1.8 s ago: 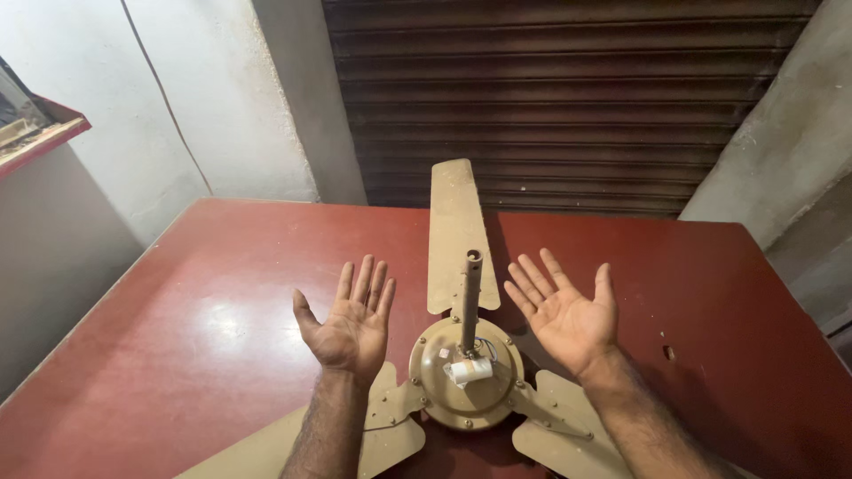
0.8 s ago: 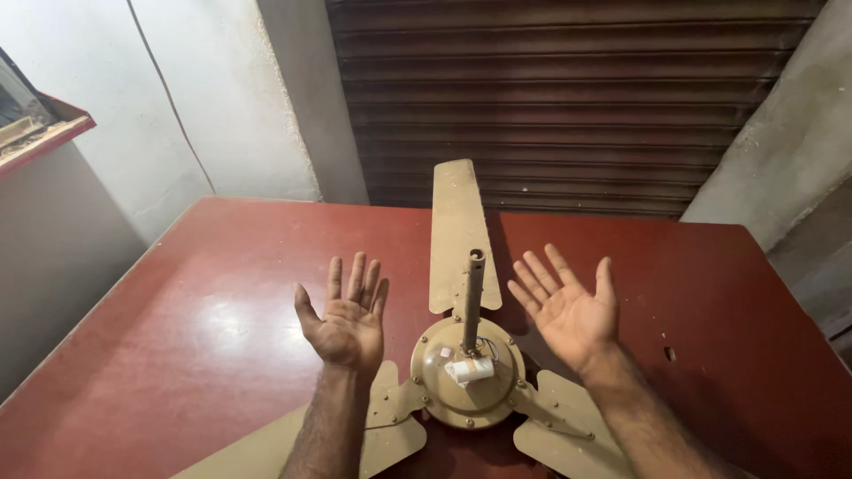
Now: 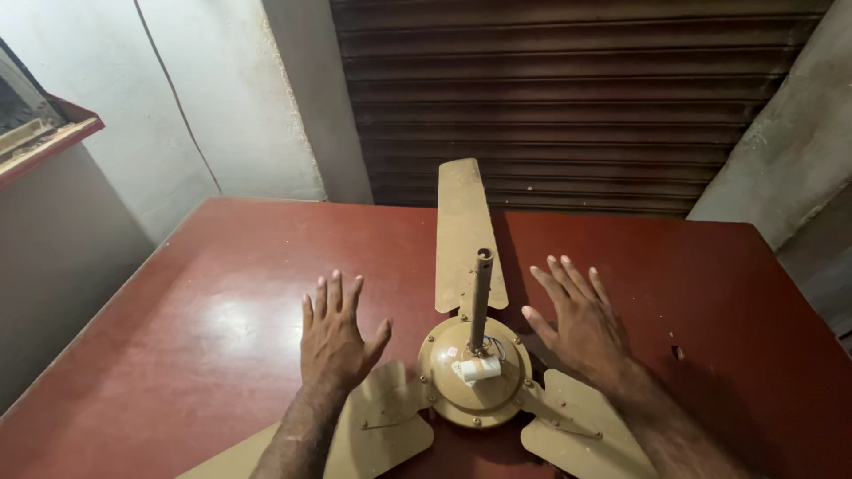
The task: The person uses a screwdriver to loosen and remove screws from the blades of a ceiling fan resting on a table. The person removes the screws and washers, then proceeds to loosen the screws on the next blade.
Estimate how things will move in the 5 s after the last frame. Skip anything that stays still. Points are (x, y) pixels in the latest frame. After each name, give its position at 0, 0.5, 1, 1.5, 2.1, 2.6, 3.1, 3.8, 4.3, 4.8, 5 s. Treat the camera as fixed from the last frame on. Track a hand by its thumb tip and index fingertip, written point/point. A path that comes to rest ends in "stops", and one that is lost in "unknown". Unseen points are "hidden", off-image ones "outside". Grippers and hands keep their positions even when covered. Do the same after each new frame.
left hand: (386, 322)/(356, 276) (337, 291)/(326, 274) (261, 318)/(298, 299) (434, 393)/(403, 337) (466, 430)/(413, 359) (467, 430)/(415, 359) (462, 428)/(414, 369) (451, 432)/(402, 372) (359, 422)/(356, 404) (358, 456)/(375, 444) (365, 466)/(377, 449)
right hand: (528, 312)/(539, 267) (558, 278)/(559, 256) (657, 292)/(600, 281) (487, 399)/(510, 315) (470, 429)/(501, 332) (476, 431)/(501, 333) (485, 434)/(494, 327) (494, 438)/(505, 329) (484, 420)/(530, 342) (485, 425)/(536, 374) (475, 448)/(522, 400)

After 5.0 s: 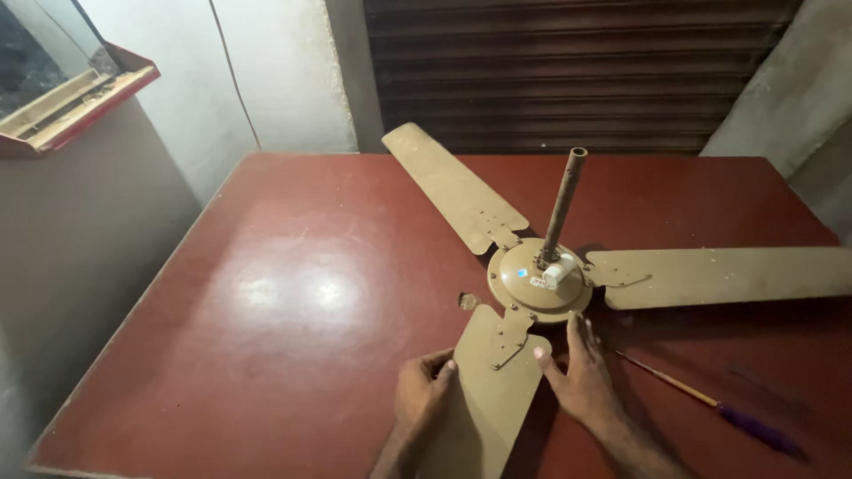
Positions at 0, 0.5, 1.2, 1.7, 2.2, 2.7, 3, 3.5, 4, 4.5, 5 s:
left hand: (453, 362)/(457, 352) (479, 380)/(481, 367) (562, 412)/(557, 405) (588, 423)/(579, 413) (414, 323)/(417, 333) (402, 322)/(400, 324) (411, 331)/(420, 343) (511, 309)/(471, 261) (498, 350)/(478, 285) (508, 355)/(475, 292) (518, 330)/(476, 266)
right hand: (539, 352)/(576, 313) (556, 376)/(565, 340) (613, 382)/(612, 346) (617, 380)/(615, 345) (560, 397)/(594, 323) (566, 396)/(574, 331) (578, 392)/(574, 321) (555, 334)/(589, 270) (561, 341)/(576, 277) (565, 333)/(568, 271) (534, 320)/(561, 264)

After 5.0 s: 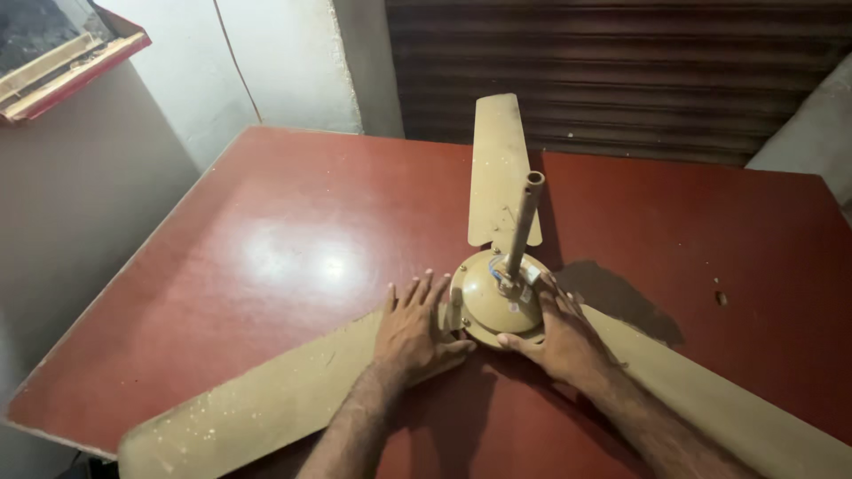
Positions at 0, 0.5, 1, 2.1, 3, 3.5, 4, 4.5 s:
purple-handled screwdriver: outside outside outside outside (724, 472) (719, 443) (712, 380) (738, 292)
left hand: (477, 351)/(443, 274) (481, 351)/(453, 283) (486, 354)/(454, 290) (620, 407)/(619, 369) (620, 407)/(627, 398) (592, 412)/(602, 398) (585, 359)/(588, 351) (600, 327)/(592, 313)
right hand: (501, 339)/(543, 278) (505, 339)/(531, 270) (510, 343)/(523, 263) (746, 447)/(780, 411) outside outside/(775, 463) (764, 408)/(779, 387) (788, 296)/(792, 271)

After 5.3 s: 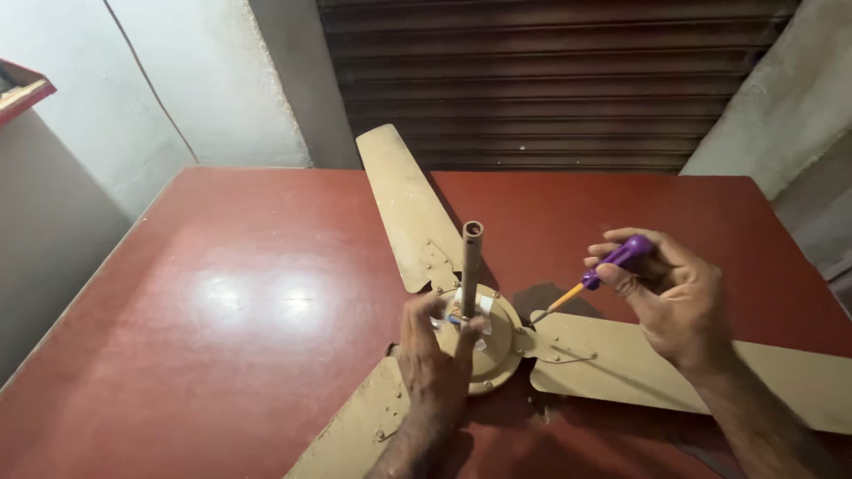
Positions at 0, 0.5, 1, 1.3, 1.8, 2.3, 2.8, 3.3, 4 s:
beige three-blade ceiling fan: (470, 338) (472, 341) (472, 340) (474, 340) (478, 341) (465, 342) (465, 344) (474, 340) (493, 344)
purple-handled screwdriver: (591, 279) (570, 283) (568, 283) (576, 283) (588, 320) (563, 363) (566, 368) (561, 364) (563, 384)
left hand: (484, 318)/(443, 300) (473, 295)/(471, 275) (467, 302)/(470, 285) (465, 301)/(468, 283) (473, 316)/(459, 285) (463, 419)/(394, 338) (461, 431)/(385, 346) outside/(360, 374) (387, 469)/(356, 361)
right hand: (606, 270)/(609, 238) (581, 276)/(581, 241) (583, 274)/(581, 234) (596, 272)/(592, 231) (558, 333)/(566, 304) (547, 415)/(538, 329) (549, 415)/(541, 334) (535, 407)/(542, 330) (534, 422)/(554, 350)

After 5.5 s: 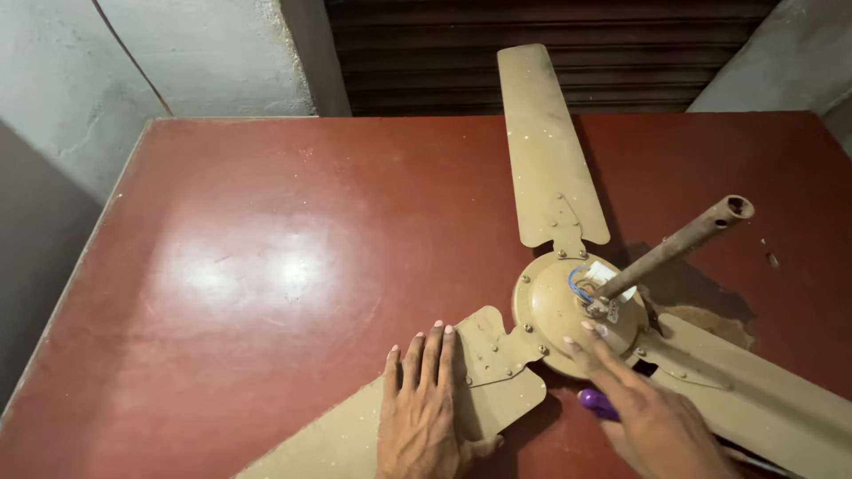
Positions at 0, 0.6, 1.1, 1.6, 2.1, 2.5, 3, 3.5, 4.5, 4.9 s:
purple-handled screwdriver: (599, 404) (626, 392) (728, 304) (726, 298) (775, 333) (727, 363) (642, 316) (606, 296) stops
left hand: (500, 449)/(442, 324) (512, 446)/(440, 321) (523, 437)/(458, 319) (522, 435)/(460, 321) (518, 439)/(459, 325) (515, 440)/(457, 329) (508, 444)/(452, 332) stops
right hand: (604, 421)/(575, 342) (599, 375)/(599, 336) (646, 280)/(683, 274) (651, 279)/(679, 284) (696, 302)/(717, 277) (825, 276)/(800, 342) (752, 254)/(713, 324) (691, 245)/(653, 295) (677, 243)/(651, 298) (676, 246)/(651, 301)

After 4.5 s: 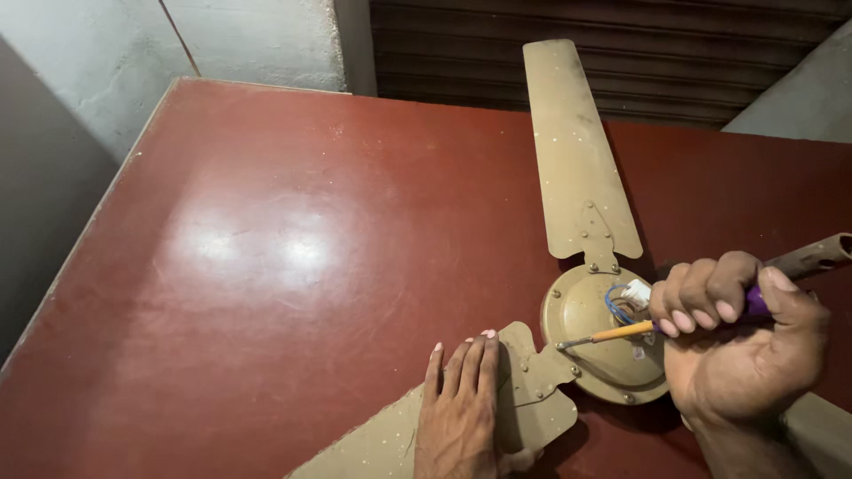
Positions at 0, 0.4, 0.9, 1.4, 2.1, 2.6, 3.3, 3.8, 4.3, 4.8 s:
purple-handled screwdriver: (672, 322) (671, 324) (647, 311) (645, 311) (643, 313) (643, 313) (636, 314) stops
left hand: (535, 461)/(483, 338) (535, 461)/(483, 339) (539, 464)/(482, 337) (535, 468)/(483, 339) (533, 467)/(482, 338) (533, 465)/(483, 339) (534, 462)/(483, 336) (531, 461)/(482, 337) (534, 462)/(482, 338) (621, 368)/(586, 287)
right hand: (772, 273)/(731, 328) (770, 276)/(729, 331) (736, 267)/(700, 285) (711, 279)/(692, 274) (715, 283)/(704, 266) (721, 284)/(704, 282) (690, 296)/(702, 277) (687, 279)/(701, 263) (688, 278)/(693, 260) (690, 288)/(690, 263)

